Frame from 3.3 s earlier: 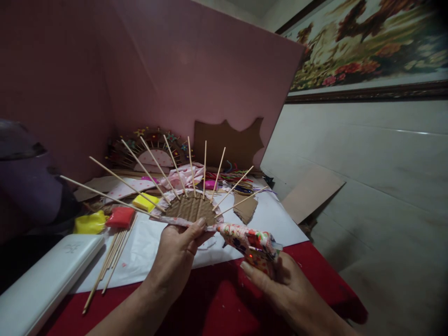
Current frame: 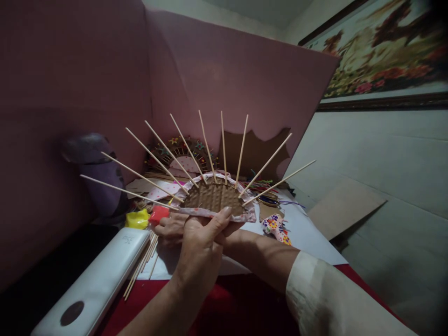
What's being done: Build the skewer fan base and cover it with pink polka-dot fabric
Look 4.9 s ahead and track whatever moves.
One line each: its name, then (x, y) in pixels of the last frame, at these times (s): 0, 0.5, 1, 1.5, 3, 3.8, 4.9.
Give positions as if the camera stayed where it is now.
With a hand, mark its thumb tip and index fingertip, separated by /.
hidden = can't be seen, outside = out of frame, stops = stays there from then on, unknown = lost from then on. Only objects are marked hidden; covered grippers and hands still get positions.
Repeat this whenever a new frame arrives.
cardboard fan base with skewers: (214, 198) (201, 191) (227, 209) (233, 212) stops
long bamboo skewer: hidden hidden (304, 220) (294, 227) (290, 227) (283, 225) (288, 225)
left hand: (233, 209)/(227, 214) (218, 202)/(219, 206) (242, 218)/(247, 222) (250, 222)/(251, 231) (247, 221)/(251, 226) (247, 223)/(246, 231) (247, 225)/(248, 234)

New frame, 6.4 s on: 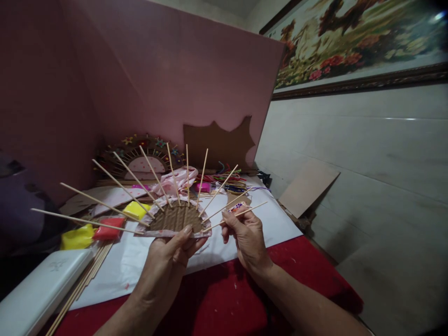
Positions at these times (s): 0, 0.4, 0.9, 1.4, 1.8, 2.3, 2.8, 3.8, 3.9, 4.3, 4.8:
long bamboo skewer: (234, 217) (235, 217) (234, 217) (232, 213) (233, 212) (231, 216) (232, 215) (233, 211) (227, 208) (240, 216) (240, 221)
left hand: (193, 226)/(191, 238) (194, 226)/(192, 236) (195, 227)/(194, 236) (195, 225)/(196, 232) (195, 225)/(198, 230) (194, 226)/(193, 233) (194, 227)/(195, 230) (193, 227)/(192, 231) (188, 226)/(188, 228) (197, 230)/(195, 231) (197, 229)/(197, 234)
right hand: (225, 211)/(232, 221) (225, 210)/(232, 222) (224, 210)/(234, 221) (227, 208)/(231, 219) (224, 213)/(225, 217) (220, 215)/(223, 220) (220, 215)/(223, 220) (254, 204)/(229, 207) (260, 201)/(232, 204) (234, 198)/(232, 202) (234, 207)/(236, 210)

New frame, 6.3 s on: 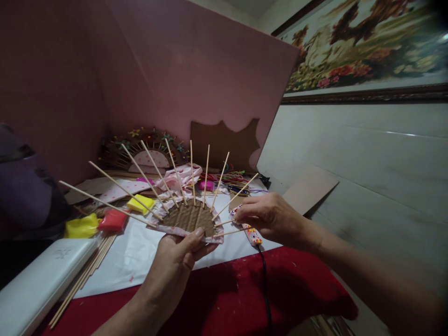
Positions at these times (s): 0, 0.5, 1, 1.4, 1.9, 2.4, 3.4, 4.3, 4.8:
cardboard fan base with skewers: (189, 218) (190, 219) (191, 220) (190, 221) (187, 222) (175, 220) stops
long bamboo skewer: (239, 231) (240, 231) (241, 234) (244, 235) (240, 234) (229, 234) (225, 231) (222, 233) (222, 227)
left hand: (205, 226)/(206, 233) (206, 227)/(201, 241) (207, 229)/(207, 241) (208, 229)/(208, 240) (207, 231)/(208, 225) (203, 229)/(202, 226) (198, 224)/(198, 217) (198, 225)/(201, 220) (198, 223)/(197, 218)
right hand: (244, 219)/(238, 225) (244, 216)/(240, 226) (249, 221)/(244, 231) (249, 222)/(244, 231) (246, 222)/(240, 231) (239, 224)/(233, 232) (221, 220)/(221, 216) (227, 220)/(217, 227) (228, 216)/(216, 217)

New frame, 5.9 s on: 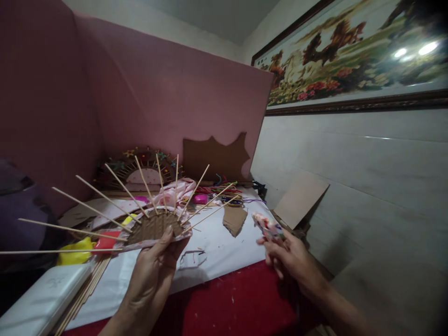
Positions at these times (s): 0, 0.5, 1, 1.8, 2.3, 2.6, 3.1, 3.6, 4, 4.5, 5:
cardboard fan base with skewers: (154, 229) (166, 231) (169, 231) (170, 232) (171, 235) (153, 231) (163, 229) (138, 215) (147, 214) (177, 231) (181, 233)
floral hot glue gun: (270, 230) (233, 242) (230, 242) (231, 241) (235, 228) (277, 216) (233, 230) stops
long bamboo skewer: (210, 216) (223, 220) (238, 225) (225, 234) (217, 240) (216, 235) (216, 228) (200, 202) (196, 195) (217, 241) (220, 245)
short thin stick: hidden hidden hidden hidden hidden hidden hidden (194, 229) (199, 232) (208, 237) (209, 237)
left hand: (175, 231)/(173, 225) (188, 233)/(192, 234) (188, 236)/(197, 237) (188, 237)/(196, 236) (192, 237)/(189, 243) (175, 231)/(171, 236) (183, 231)/(183, 237) (159, 215)/(160, 216) (166, 214)/(166, 217) (192, 233)/(196, 230) (196, 237)/(200, 233)
right hand: (264, 242)/(261, 243) (234, 257)/(233, 275) (226, 254)/(227, 276) (227, 250)/(229, 280) (235, 242)/(233, 262) (267, 228)/(262, 226) (236, 237)/(237, 225) (208, 231)/(202, 229) (207, 242)/(203, 244) (225, 234)/(213, 236) (221, 231)/(214, 235)

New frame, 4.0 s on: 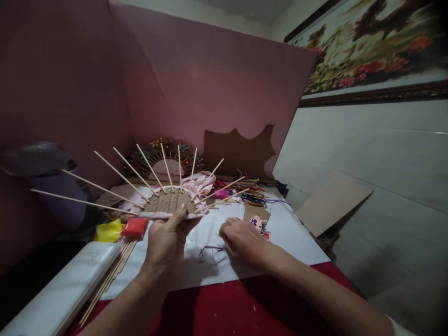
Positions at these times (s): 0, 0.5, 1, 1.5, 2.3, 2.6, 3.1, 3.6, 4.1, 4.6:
cardboard fan base with skewers: (170, 203) (199, 224) (202, 227) (203, 226) (202, 227) (202, 226) (202, 226) (202, 226) (204, 227) (182, 218)
long bamboo skewer: (221, 189) (240, 241) (244, 246) (245, 245) (244, 246) (245, 245) (246, 245) (248, 243) (246, 245) (237, 216)
short thin stick: (220, 227) (232, 236) (232, 236) (232, 236) (232, 236) (232, 235) (236, 235) (237, 233) (235, 236) hidden
left hand: (189, 206)/(189, 209) (214, 229)/(217, 225) (218, 233)/(222, 230) (218, 233)/(222, 233) (219, 233)/(223, 233) (218, 231)/(222, 228) (218, 231)/(223, 232) (218, 231)/(223, 229) (219, 233)/(225, 231) (199, 224)/(199, 227)
right hand: (227, 239)/(223, 240) (250, 235)/(236, 235) (246, 231)/(237, 234) (248, 232)/(239, 235) (249, 233)/(237, 235) (250, 232)/(239, 234) (252, 230)/(241, 230) (255, 228)/(243, 228) (246, 225)/(236, 229) (292, 204)/(282, 206)

